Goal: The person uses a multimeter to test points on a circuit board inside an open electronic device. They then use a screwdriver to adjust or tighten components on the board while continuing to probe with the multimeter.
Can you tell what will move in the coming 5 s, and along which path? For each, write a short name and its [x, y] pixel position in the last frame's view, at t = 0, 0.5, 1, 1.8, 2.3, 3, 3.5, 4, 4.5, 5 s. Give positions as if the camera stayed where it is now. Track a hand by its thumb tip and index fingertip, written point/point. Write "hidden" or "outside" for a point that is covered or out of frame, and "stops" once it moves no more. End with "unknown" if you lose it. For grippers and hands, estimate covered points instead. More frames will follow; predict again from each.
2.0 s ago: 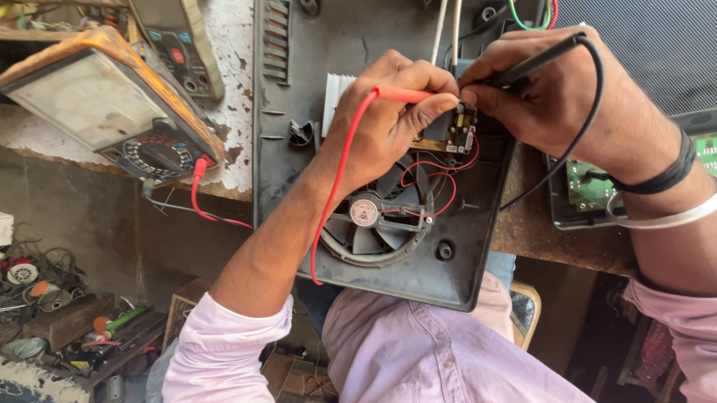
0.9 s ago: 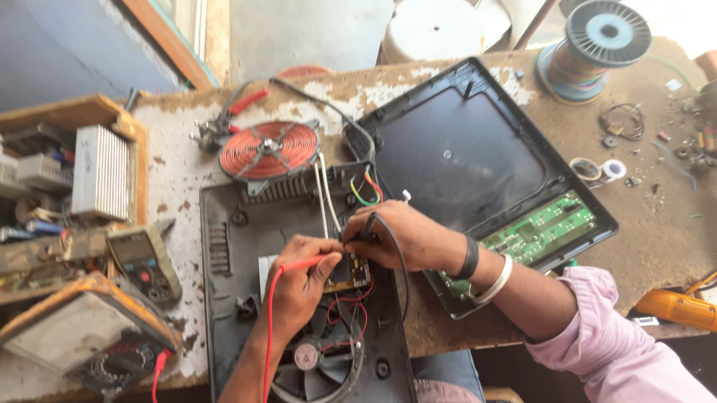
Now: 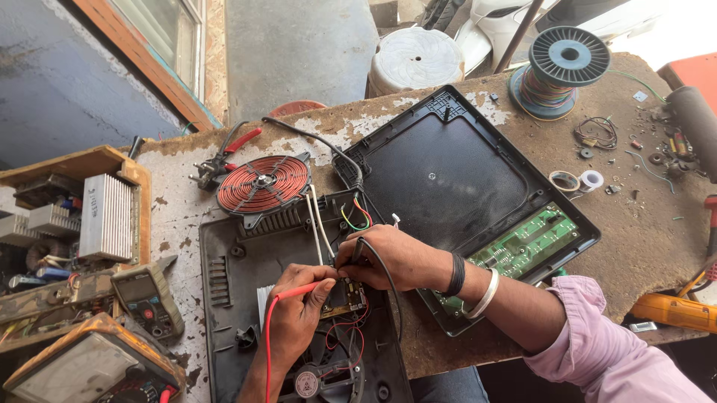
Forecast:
red multimeter probe: [303, 290] [302, 288] [301, 289] [293, 292] [288, 299] [281, 309] [281, 294] stops
black multimeter probe: [356, 252] [354, 250] [355, 249] hidden hidden hidden [333, 252] [336, 254] stops
left hand: [334, 281]/[333, 272] [333, 278]/[333, 270] [334, 277]/[333, 268] [356, 269]/[360, 260] [549, 345]/[551, 338] [312, 285]/[313, 276] [318, 280]/[319, 272] stops

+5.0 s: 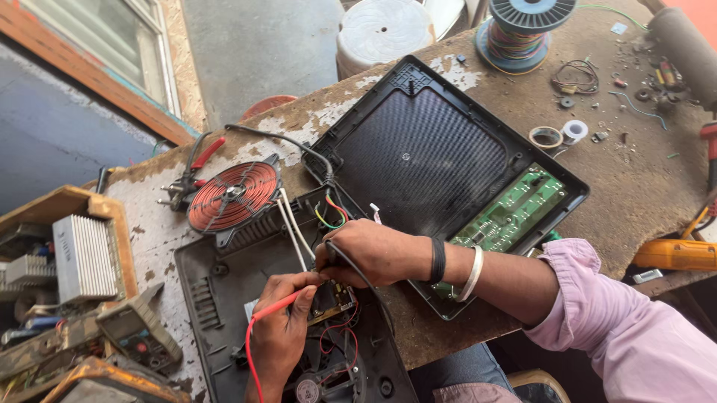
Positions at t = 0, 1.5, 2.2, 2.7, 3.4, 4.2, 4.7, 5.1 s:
left hand: [313, 286]/[316, 276] [309, 287]/[311, 280] [286, 295]/[313, 282] [318, 287]/[308, 275] [292, 285]/[299, 273] [306, 286]/[304, 274] [313, 288]/[307, 269] [312, 288]/[308, 272]

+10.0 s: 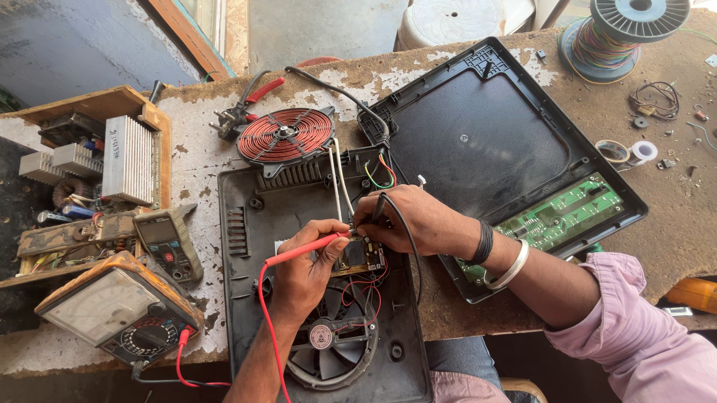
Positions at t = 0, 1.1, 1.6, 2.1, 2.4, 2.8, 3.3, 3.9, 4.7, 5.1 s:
red multimeter probe: [305, 249] [307, 264] [305, 254] [308, 253] [306, 251] [304, 259] [304, 253] [306, 249] [309, 257] [311, 253]
left hand: [347, 239]/[344, 227] [354, 243]/[324, 260] [352, 241]/[338, 244] [353, 245]/[339, 241] [354, 242]/[340, 241] [354, 238]/[325, 258] [352, 237]/[333, 252] [353, 242]/[342, 236] stops

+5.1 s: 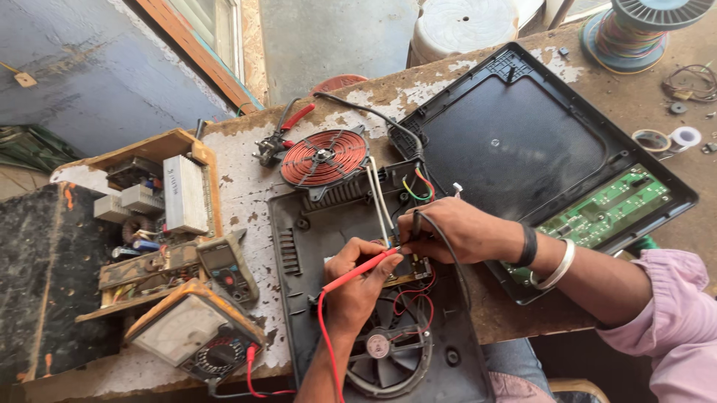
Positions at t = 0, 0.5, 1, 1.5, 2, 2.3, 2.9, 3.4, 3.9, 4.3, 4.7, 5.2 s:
red multimeter probe: [360, 270] [364, 268] [363, 268] [364, 268] [359, 272] [363, 275] [353, 265] [339, 261] [362, 266] [372, 267] [378, 268] [372, 264]
black multimeter probe: [416, 225] [416, 222] [417, 222] [417, 222] [418, 230] [420, 232] [422, 232] [437, 211] [436, 213] [431, 223] [434, 228] [434, 228]
left hand: [401, 257]/[383, 254] [401, 256]/[384, 251] [400, 256]/[384, 250] [401, 256]/[385, 252] [401, 259]/[384, 254] [405, 262]/[387, 255] [393, 254]/[382, 249] [368, 241]/[373, 238] [400, 256]/[399, 251] [409, 262]/[402, 262] [414, 267]/[403, 264] [411, 257]/[403, 254]
right hand: [412, 254]/[410, 243] [405, 253]/[408, 242] [405, 253]/[410, 242] [405, 254]/[410, 243] [410, 256]/[410, 245] [413, 256]/[412, 246] [418, 254]/[416, 245] [418, 246]/[415, 235] [415, 251]/[415, 239] [415, 258]/[415, 247] [422, 267]/[419, 255] [422, 267]/[419, 254]

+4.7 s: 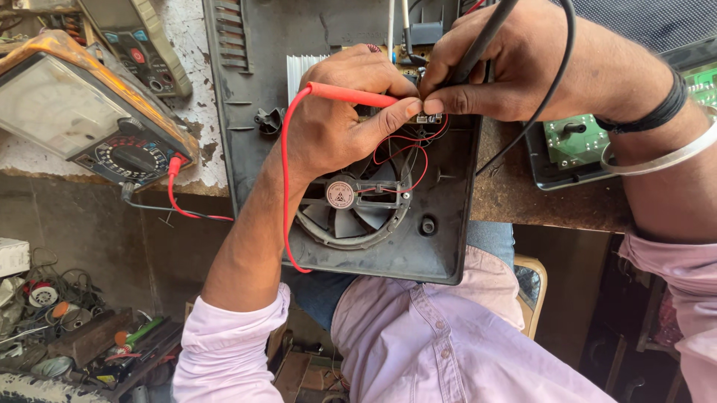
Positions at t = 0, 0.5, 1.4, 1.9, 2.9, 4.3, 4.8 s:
red multimeter probe: [361, 97] [351, 87] [229, 23] [295, 35] [332, 74] [378, 157] [393, 142]
black multimeter probe: [478, 47] [478, 48] [483, 37] [482, 41] [483, 30] [351, 54] [386, 52]
black cooktop cover with green circuit board: [633, 73] [633, 73] [633, 73] [633, 73] [633, 73] [633, 73] outside
left hand: [420, 110]/[402, 101] [421, 92]/[408, 84] [298, 17]/[297, 6] [336, 44]/[331, 40] [373, 96]/[367, 75] [389, 84]/[380, 57] [417, 71]/[418, 60]
right hand: [432, 113]/[433, 93] [432, 114]/[433, 91] [439, 108]/[431, 84] [437, 113]/[429, 90] [440, 108]/[431, 89] [384, 126]/[387, 66] outside

